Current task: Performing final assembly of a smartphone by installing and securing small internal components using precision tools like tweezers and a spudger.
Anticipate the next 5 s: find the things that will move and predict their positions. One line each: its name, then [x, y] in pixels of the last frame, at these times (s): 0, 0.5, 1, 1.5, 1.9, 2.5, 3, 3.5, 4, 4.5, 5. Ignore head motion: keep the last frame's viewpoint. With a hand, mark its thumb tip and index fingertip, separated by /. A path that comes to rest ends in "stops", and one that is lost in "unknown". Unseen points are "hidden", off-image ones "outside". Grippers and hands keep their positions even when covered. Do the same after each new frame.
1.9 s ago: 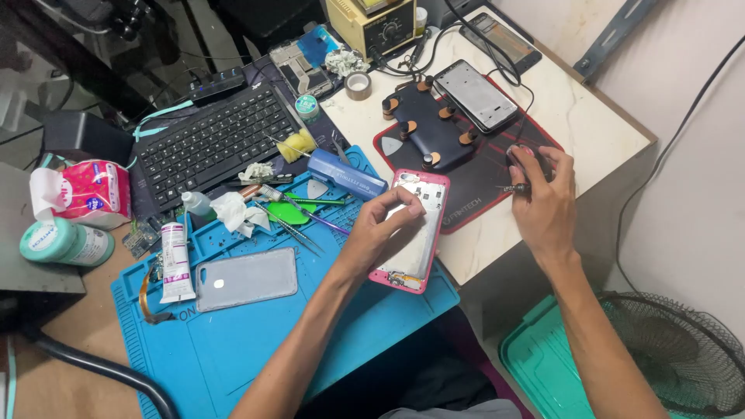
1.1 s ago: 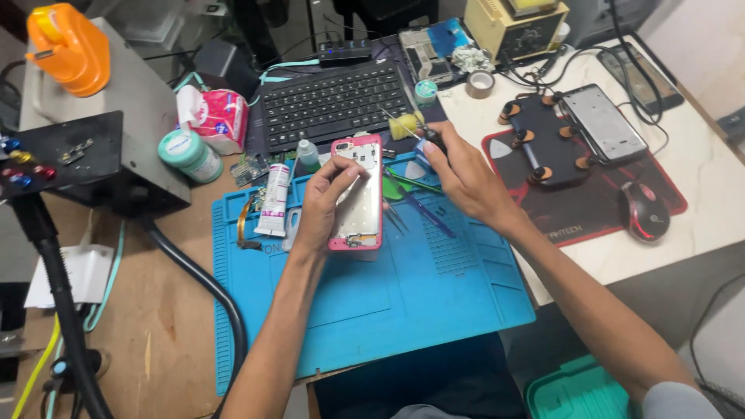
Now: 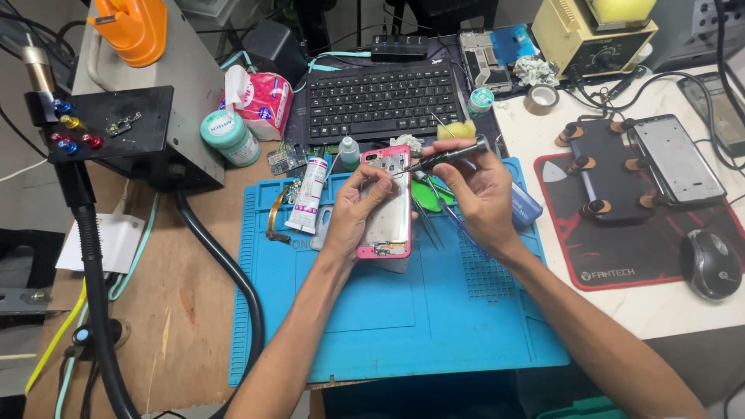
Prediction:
pink smartphone with open back: [385, 203] [386, 203] [392, 206] [394, 206] [398, 211] stops
black precision screwdriver: [442, 156] [442, 156] [455, 145] [440, 161] [437, 167] [441, 170] [442, 169] [443, 169] [440, 166] [453, 146] [453, 153]
left hand: [400, 179]/[399, 181] [396, 178]/[393, 179] [404, 181]/[393, 156] [401, 185]/[393, 152] [407, 190]/[401, 155] [407, 192]/[404, 163] [407, 193]/[404, 163] [406, 193]/[404, 164] [405, 191]/[404, 167] [408, 191]/[414, 181] [423, 197]/[425, 188]
right hand: [433, 164]/[434, 145] [433, 164]/[434, 149] [445, 156]/[462, 113] [435, 173]/[463, 150] [431, 178]/[457, 161] [444, 167]/[456, 163] [447, 161]/[462, 156] [451, 159]/[470, 154] [446, 161]/[459, 150] [448, 149]/[484, 110] [436, 162]/[480, 119]

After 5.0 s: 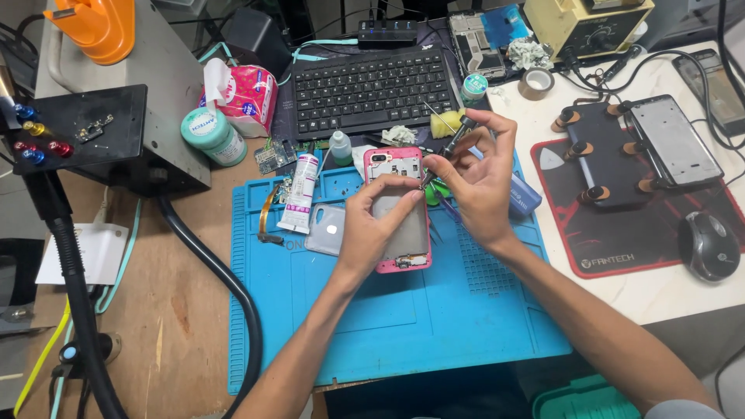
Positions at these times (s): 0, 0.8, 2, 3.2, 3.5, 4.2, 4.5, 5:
black precision screwdriver: [449, 145] [449, 155] [452, 160] [446, 162] [447, 162] [442, 163] [465, 142] [455, 145]
left hand: [420, 194]/[421, 184] [421, 193]/[420, 185] [406, 186]/[404, 184] [407, 183]/[414, 188] [409, 185]/[416, 189] [394, 174]/[403, 183] [405, 186]/[376, 135] [406, 193]/[388, 144]
right hand: [432, 155]/[476, 109] [430, 170]/[482, 127] [429, 167]/[481, 129] [434, 175]/[484, 146] [437, 172]/[488, 145] [440, 175]/[488, 146] [459, 153]/[503, 133] [447, 156]/[481, 139]

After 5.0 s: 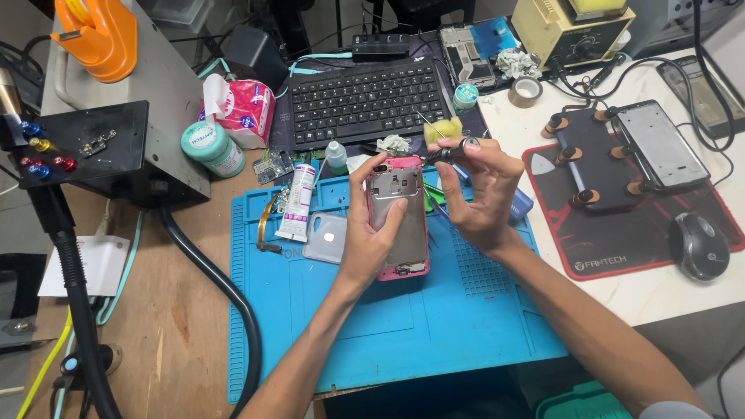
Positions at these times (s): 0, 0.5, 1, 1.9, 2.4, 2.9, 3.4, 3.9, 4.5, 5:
black precision screwdriver: [446, 152] [443, 156] [444, 158] [444, 161] [447, 158] [461, 147] [456, 149] [458, 149] [457, 149] [452, 157]
left hand: [400, 199]/[382, 152] [406, 192]/[402, 169] [404, 192]/[407, 186] [402, 190]/[409, 191] [401, 188]/[405, 180] [406, 198]/[398, 156] [403, 199]/[394, 154] [404, 200]/[395, 154] [407, 202]/[397, 156] [407, 203]/[401, 158]
right hand: [438, 163]/[469, 146] [440, 169]/[479, 141] [439, 170]/[484, 136] [437, 173]/[482, 142] [441, 168]/[489, 140] [452, 157]/[500, 139] [448, 160]/[487, 140] [444, 160]/[479, 141] [447, 159]/[483, 140] [445, 163]/[480, 147]

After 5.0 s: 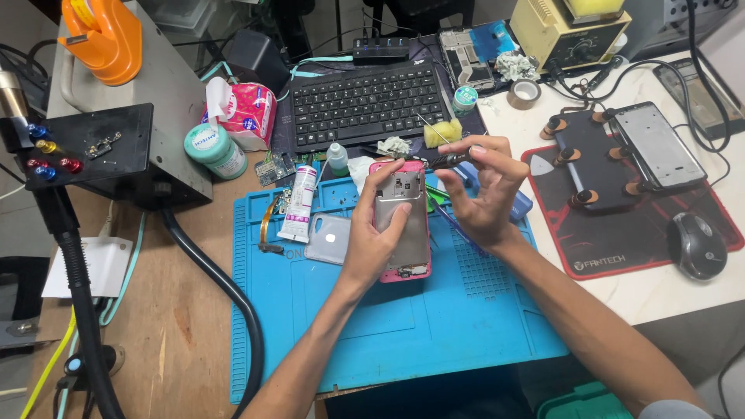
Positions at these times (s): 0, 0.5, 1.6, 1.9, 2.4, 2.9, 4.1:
black precision screwdriver: [452, 158] [449, 158] [448, 160] [450, 160] [444, 150] [436, 148] [426, 153]
left hand: [408, 204]/[402, 159] [408, 206]/[405, 161] [405, 205]/[401, 160] [406, 205]/[402, 161] [405, 204]/[402, 162] [404, 201]/[404, 165] [403, 189]/[405, 184]
right hand: [445, 164]/[479, 148] [456, 156]/[477, 147] [459, 155]/[477, 147] [457, 152]/[477, 144] [445, 154]/[468, 132] [429, 163]/[461, 127] [421, 172]/[447, 124]

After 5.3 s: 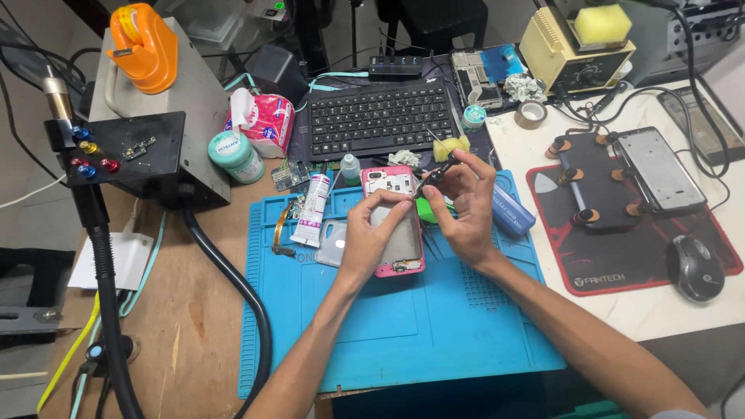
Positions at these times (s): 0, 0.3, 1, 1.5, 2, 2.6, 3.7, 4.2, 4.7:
black precision screwdriver: [435, 173] [438, 175] [436, 177] [435, 178] [428, 185] [444, 186] [448, 185] [445, 186] [453, 182]
right hand: [431, 190]/[462, 150] [433, 191]/[465, 152] [431, 190]/[464, 153] [432, 192]/[465, 157] [422, 198]/[450, 164] [433, 199]/[472, 172] [436, 198]/[478, 173] [434, 197]/[478, 172] [442, 196]/[487, 173]

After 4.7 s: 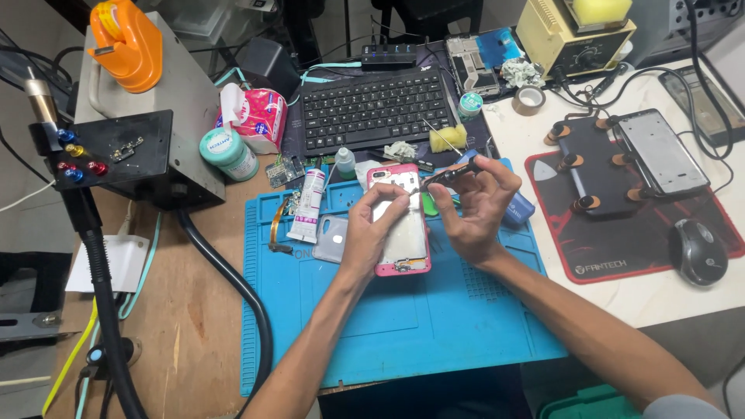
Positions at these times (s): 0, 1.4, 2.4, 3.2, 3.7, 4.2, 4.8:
pink smartphone with open back: [399, 220] [419, 236] [418, 240] [414, 237] [400, 225] stops
black precision screwdriver: [449, 175] [445, 181] [442, 183] [435, 167] [439, 162] [439, 162] [430, 165]
left hand: [409, 198]/[409, 194] [427, 222]/[414, 170] [426, 224]/[417, 174] [423, 221]/[411, 171] [417, 202]/[413, 178] [416, 204]/[414, 196] [409, 200]/[410, 196]
right hand: [438, 189]/[483, 164] [431, 192]/[477, 178] [443, 180]/[465, 174] [424, 180]/[456, 151] [430, 177]/[467, 134] [428, 180]/[465, 134] [421, 183]/[449, 133]

